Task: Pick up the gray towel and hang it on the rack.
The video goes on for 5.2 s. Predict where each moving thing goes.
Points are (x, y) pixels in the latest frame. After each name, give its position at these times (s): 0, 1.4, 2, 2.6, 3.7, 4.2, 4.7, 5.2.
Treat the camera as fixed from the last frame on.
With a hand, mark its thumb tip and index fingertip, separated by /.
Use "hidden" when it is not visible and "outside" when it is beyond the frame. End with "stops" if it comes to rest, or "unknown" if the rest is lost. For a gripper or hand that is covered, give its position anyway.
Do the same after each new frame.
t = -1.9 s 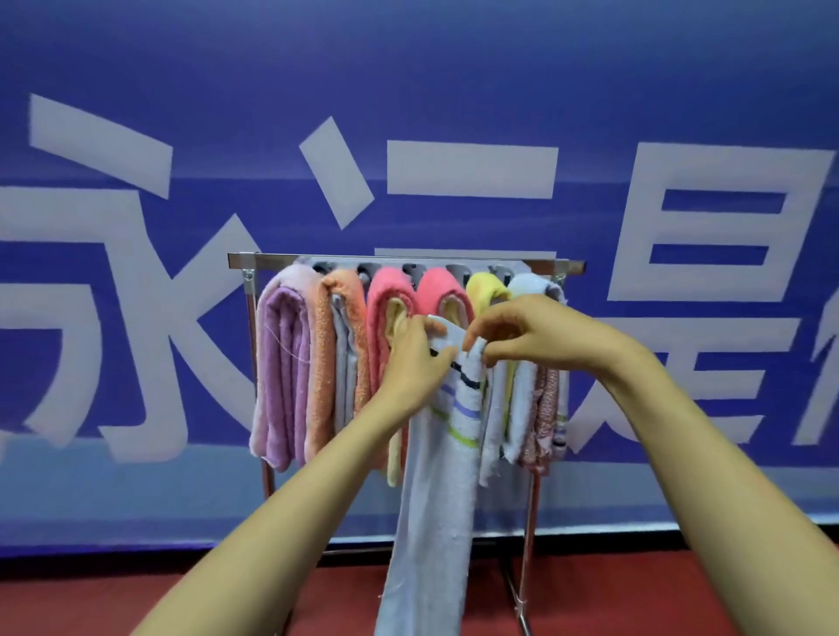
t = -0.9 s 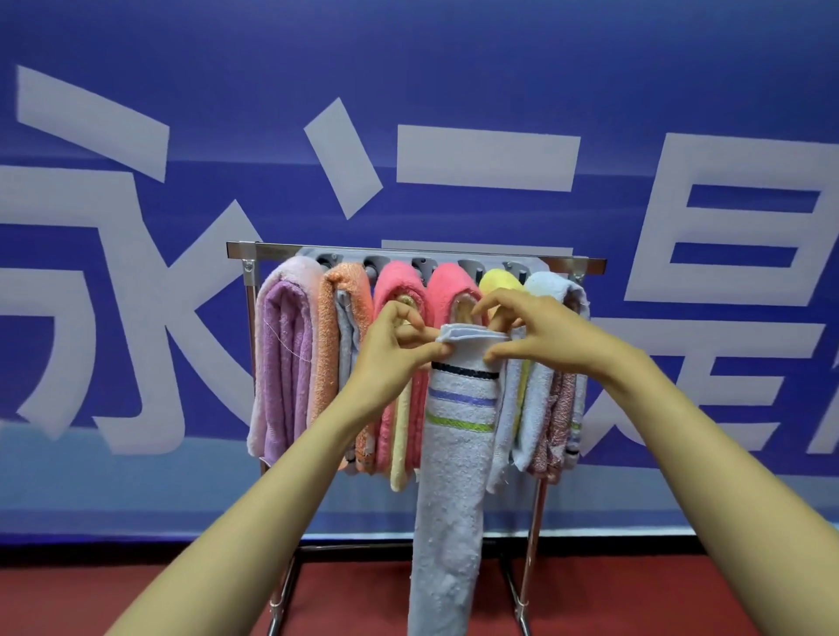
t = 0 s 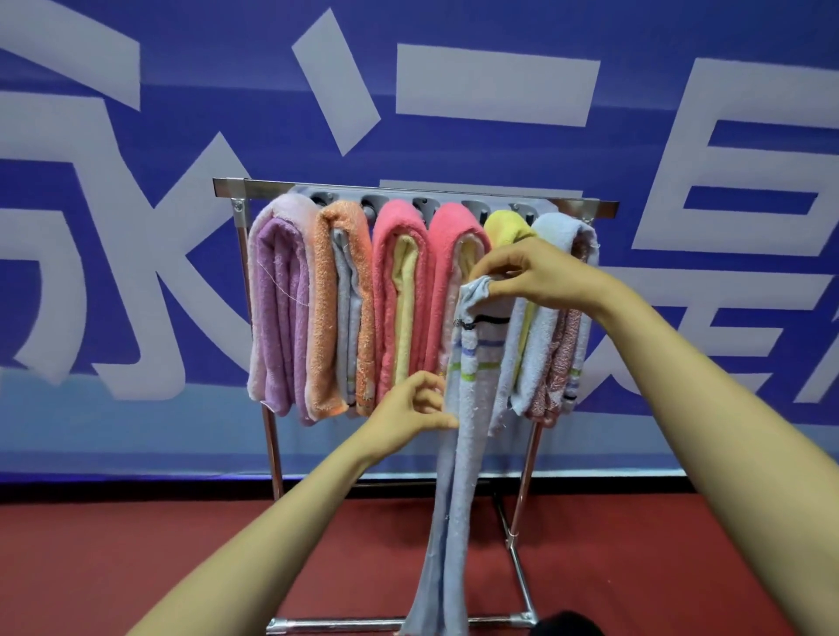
gray towel with stripes: (459, 452) (480, 429) (458, 440) (437, 419) (456, 410) (445, 422) (455, 412) (441, 404)
left hand: (459, 427)/(446, 397) (472, 441)/(451, 415) (458, 352)/(461, 296) (443, 338)/(450, 293) (433, 319)/(434, 278) (441, 323)/(439, 277) (446, 313)/(438, 270) (449, 312)/(430, 263)
right hand: (478, 292)/(468, 288) (505, 253)/(507, 257) (506, 329)/(502, 347) (475, 315)/(484, 305) (479, 294)/(496, 268) (464, 331)/(469, 335) (480, 320)/(485, 322) (484, 280)/(496, 283)

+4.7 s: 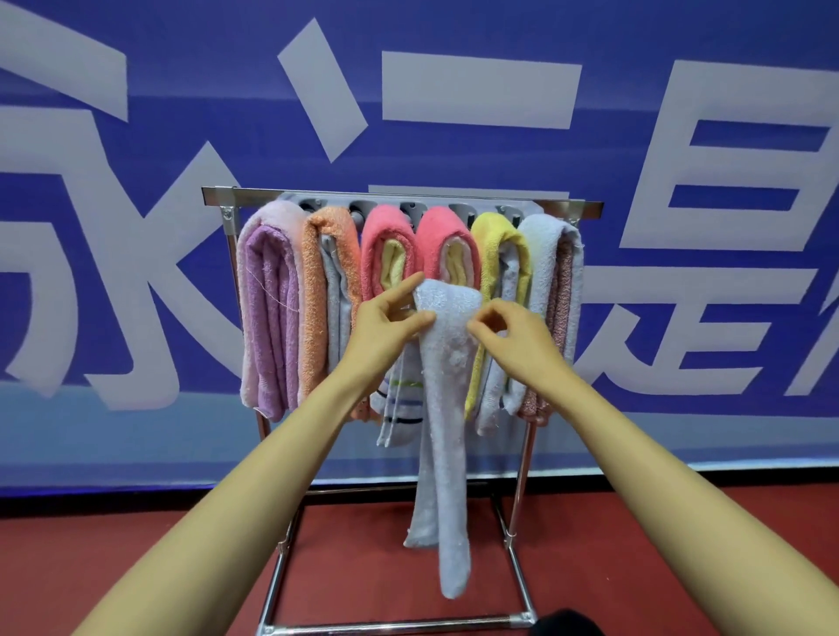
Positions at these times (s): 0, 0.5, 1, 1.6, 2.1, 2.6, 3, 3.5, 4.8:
gray towel with stripes: (444, 413) (431, 406) (454, 418) (439, 420) (420, 408) (433, 418) (485, 372) (578, 308) (523, 303)
left hand: (433, 315)/(425, 273) (436, 314)/(417, 267) (434, 325)/(421, 306) (431, 316)/(419, 281) (428, 322)/(427, 306) (448, 329)/(454, 318) (502, 286)/(502, 277) (572, 243)/(574, 233) (540, 196)/(534, 212)
right hand: (467, 322)/(472, 324) (470, 282)/(483, 284) (466, 297)/(466, 288) (459, 320)/(470, 301) (441, 341)/(471, 341) (447, 302)/(475, 331) (517, 275)/(506, 278) (602, 229)/(592, 231) (571, 223)/(569, 223)

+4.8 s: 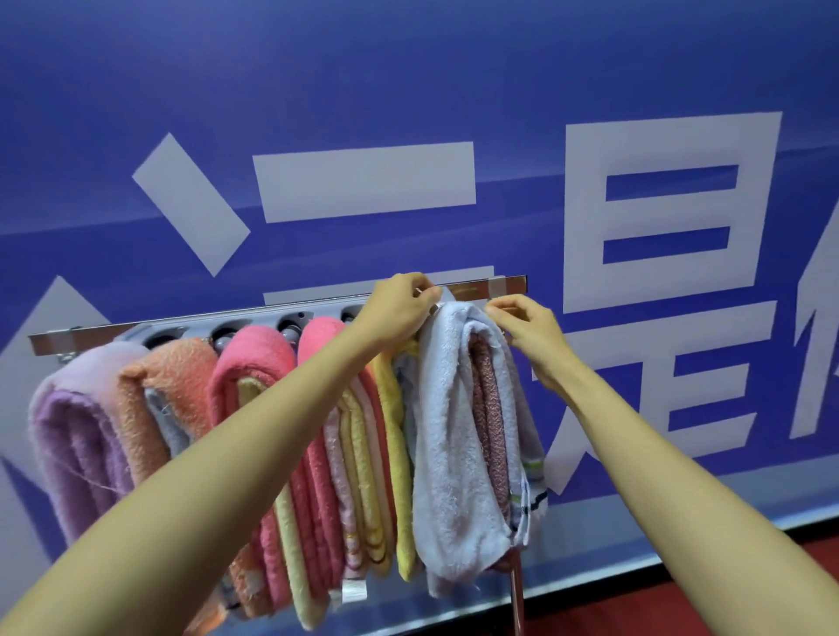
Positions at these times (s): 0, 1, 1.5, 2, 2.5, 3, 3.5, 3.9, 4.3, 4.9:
gray towel with stripes: (446, 420) (449, 428) (447, 432) (445, 447) (463, 418) (451, 404) (479, 400) (452, 409) stops
left hand: (437, 289)/(436, 306) (460, 325)/(437, 346) (452, 319)/(434, 324) (443, 347)/(431, 356) (441, 423)/(456, 388) (426, 462)/(415, 453) (489, 462)/(474, 427) (439, 508)/(424, 511) (431, 543)/(419, 540) (456, 548)/(455, 549)
right hand: (485, 310)/(484, 310) (560, 408)/(566, 403) (503, 350)/(495, 332) (479, 357)/(493, 318) (468, 365)/(512, 319) (456, 412)/(516, 363) (510, 401)/(542, 340) (466, 422)/(523, 374) (482, 443)/(536, 405) (476, 459)/(527, 411)

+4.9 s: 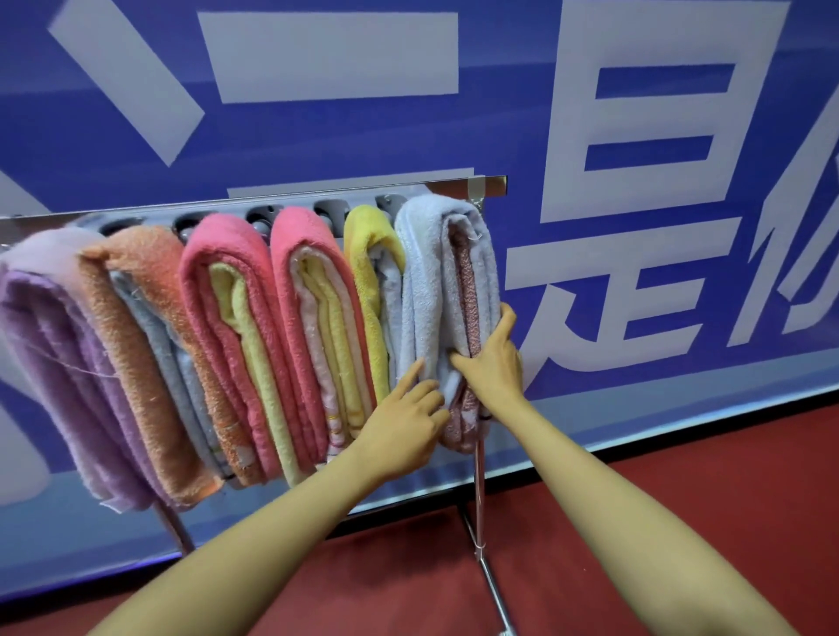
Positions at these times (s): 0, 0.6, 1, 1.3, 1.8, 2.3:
gray towel with stripes: (430, 308) (437, 309) (460, 294) (462, 289) (441, 301) (445, 298)
left hand: (428, 425)/(428, 426) (460, 391)/(441, 339) (501, 367)/(476, 314) (486, 324)/(492, 330) (468, 415)/(451, 362) (461, 400)/(445, 362)
right hand: (449, 351)/(498, 308) (450, 351)/(491, 312) (493, 336)/(518, 294) (503, 332)/(524, 288) (437, 346)/(495, 285) (459, 351)/(508, 298)

